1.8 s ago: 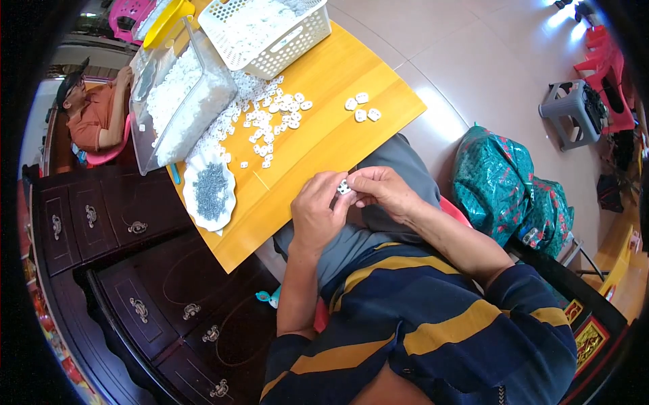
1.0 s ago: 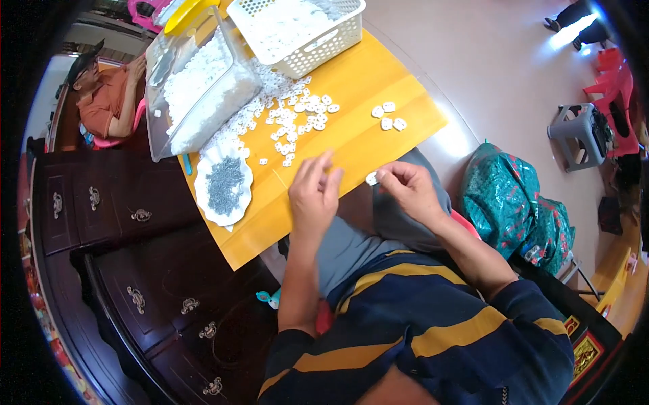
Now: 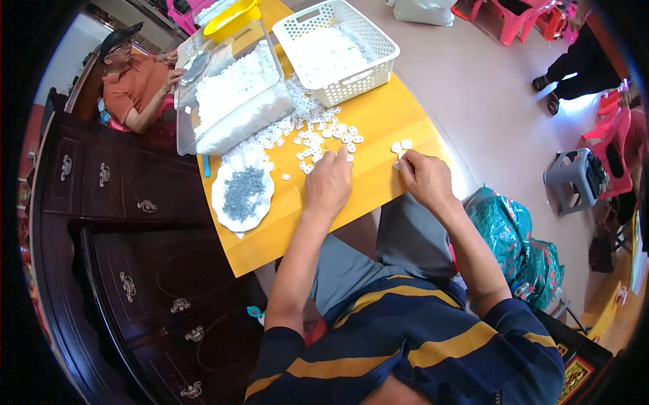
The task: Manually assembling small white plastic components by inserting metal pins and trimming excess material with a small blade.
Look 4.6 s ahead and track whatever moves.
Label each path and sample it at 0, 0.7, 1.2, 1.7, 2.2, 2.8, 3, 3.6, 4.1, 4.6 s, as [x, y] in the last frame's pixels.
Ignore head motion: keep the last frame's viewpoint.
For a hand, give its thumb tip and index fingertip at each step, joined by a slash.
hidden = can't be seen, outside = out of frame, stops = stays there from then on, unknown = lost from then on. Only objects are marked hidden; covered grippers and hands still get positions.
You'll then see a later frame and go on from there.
left hand: [349, 166]/[344, 148] [349, 175]/[345, 160] [348, 175]/[348, 165] [344, 171]/[343, 169] [340, 169]/[336, 165] [331, 168]/[330, 168] [334, 166]/[330, 166] [336, 171]/[334, 169] [332, 170]/[331, 167] [338, 170]/[335, 172]
right hand: [402, 162]/[408, 165] [382, 169]/[387, 165] [361, 168]/[362, 163] [356, 166]/[356, 157] [320, 148]/[314, 114] [344, 190]/[342, 179] [346, 190]/[345, 180] [278, 126]/[278, 68] [294, 154]/[289, 113] [354, 194]/[352, 182]

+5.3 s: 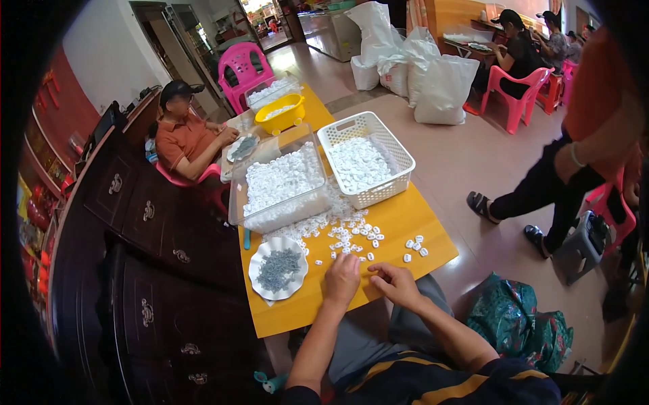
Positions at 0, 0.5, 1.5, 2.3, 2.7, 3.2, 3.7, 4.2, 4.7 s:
left hand: [358, 260]/[355, 263] [357, 258]/[356, 260] [360, 259]/[357, 261] [351, 259]/[352, 256] [360, 257]/[360, 254] [368, 256]/[367, 254] [370, 250]/[366, 253] [340, 266]/[339, 267] [338, 275]/[339, 274]
right hand: [373, 278]/[372, 266] [328, 60]/[338, 45] [320, 55]/[322, 61] [390, 273]/[387, 268] [384, 276]/[383, 271] [383, 275]/[381, 270] [387, 273]/[384, 269] [373, 256]/[375, 252] [362, 262]/[364, 258]

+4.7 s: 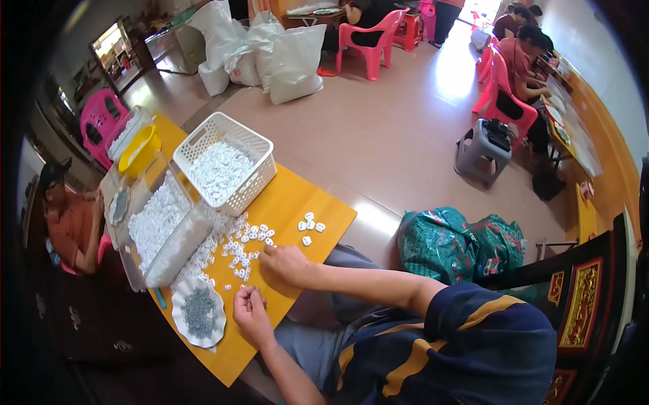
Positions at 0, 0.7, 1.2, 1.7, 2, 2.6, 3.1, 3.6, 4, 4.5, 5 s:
left hand: [253, 290]/[254, 288] [288, 285]/[287, 284] [297, 283]/[294, 281] [304, 283]/[301, 282] [309, 286]/[306, 287] [309, 292]/[306, 290] [306, 288]/[306, 288] [304, 285]/[306, 286] [304, 285]/[305, 286] [306, 285]/[307, 287] [310, 282]/[308, 285]
right hand: [270, 265]/[269, 260] [296, 284]/[297, 280] [300, 281]/[296, 281] [315, 277]/[314, 279] [313, 285]/[309, 290] [314, 289]/[312, 296] [317, 282]/[312, 282] [318, 283]/[317, 275] [320, 281]/[319, 274] stops

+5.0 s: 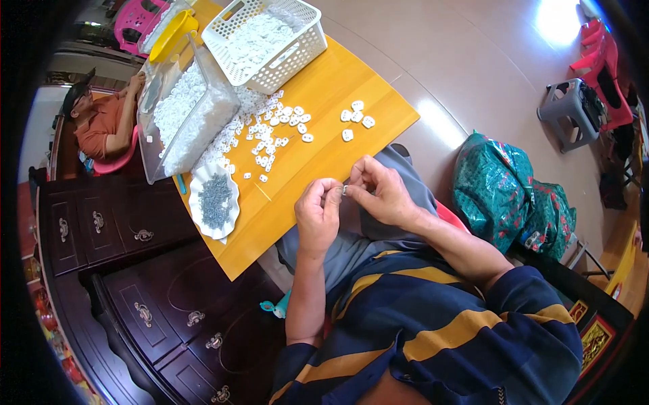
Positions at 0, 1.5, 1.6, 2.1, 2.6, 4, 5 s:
small white plastic insert: [345, 189] [348, 180] [348, 180] [359, 163] [359, 163] [342, 198] [342, 193]
white oval plastic shell: [307, 138] [308, 141] [309, 141] hidden hidden [331, 192] [340, 192]
left hand: [339, 187]/[337, 190] [309, 148]/[307, 136] [308, 148]/[306, 137] [358, 181]/[356, 179] [388, 197]/[387, 191] [330, 197]/[330, 184] [342, 198]/[342, 183]
right hand: [351, 189]/[358, 181] [353, 178]/[357, 172] [353, 178]/[357, 172] [364, 162]/[364, 156] [366, 161]/[366, 154] [350, 196]/[350, 186] [346, 191]/[344, 193]

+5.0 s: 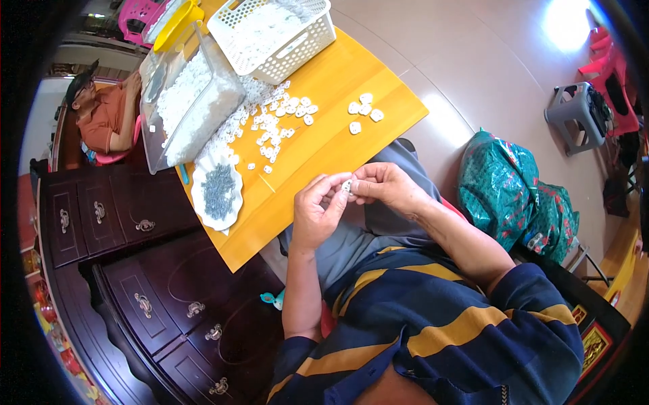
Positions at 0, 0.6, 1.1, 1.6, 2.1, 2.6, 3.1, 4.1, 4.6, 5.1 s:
small white plastic insert: [348, 186] [350, 184] [351, 180] [333, 157] [348, 116] stops
white oval plastic shell: [346, 185] [350, 184] [351, 180] [333, 157] [348, 116] stops
left hand: [348, 191]/[348, 176] [355, 187]/[350, 169] [356, 182]/[353, 165] [338, 159]/[332, 154] [315, 133]/[310, 127] [301, 128]/[297, 129] [282, 182]/[280, 184] [274, 185]/[274, 186] [309, 184]/[305, 178] [330, 186]/[325, 173]
right hand: [352, 184]/[350, 186] [356, 174]/[350, 183] [358, 171]/[351, 180] [361, 164]/[353, 169] [361, 166]/[357, 170] [359, 172]/[354, 175] [324, 166]/[322, 159] [300, 155]/[304, 147] [346, 180]/[343, 176] [347, 178]/[345, 171]

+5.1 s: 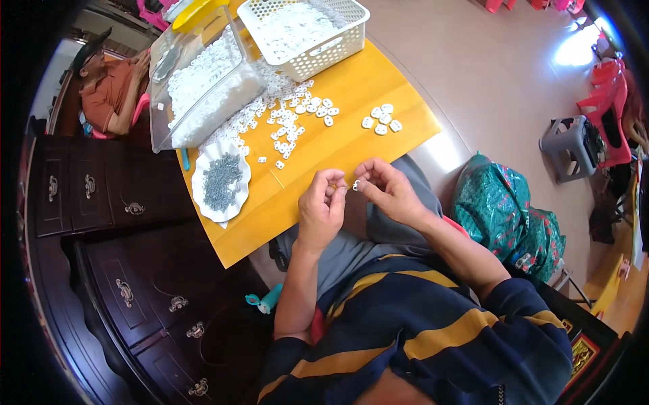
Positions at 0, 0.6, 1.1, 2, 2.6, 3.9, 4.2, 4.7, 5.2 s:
white oval plastic shell: hidden hidden hidden hidden [277, 144] [321, 188] [320, 179] [330, 183] [338, 189]
left hand: [342, 189]/[340, 175] [344, 190]/[341, 175] [345, 193]/[346, 176] [280, 149]/[279, 143] [280, 147]/[274, 143] [327, 189]/[327, 182] [322, 182]/[321, 174] [331, 189]/[329, 176] [339, 197]/[338, 179]

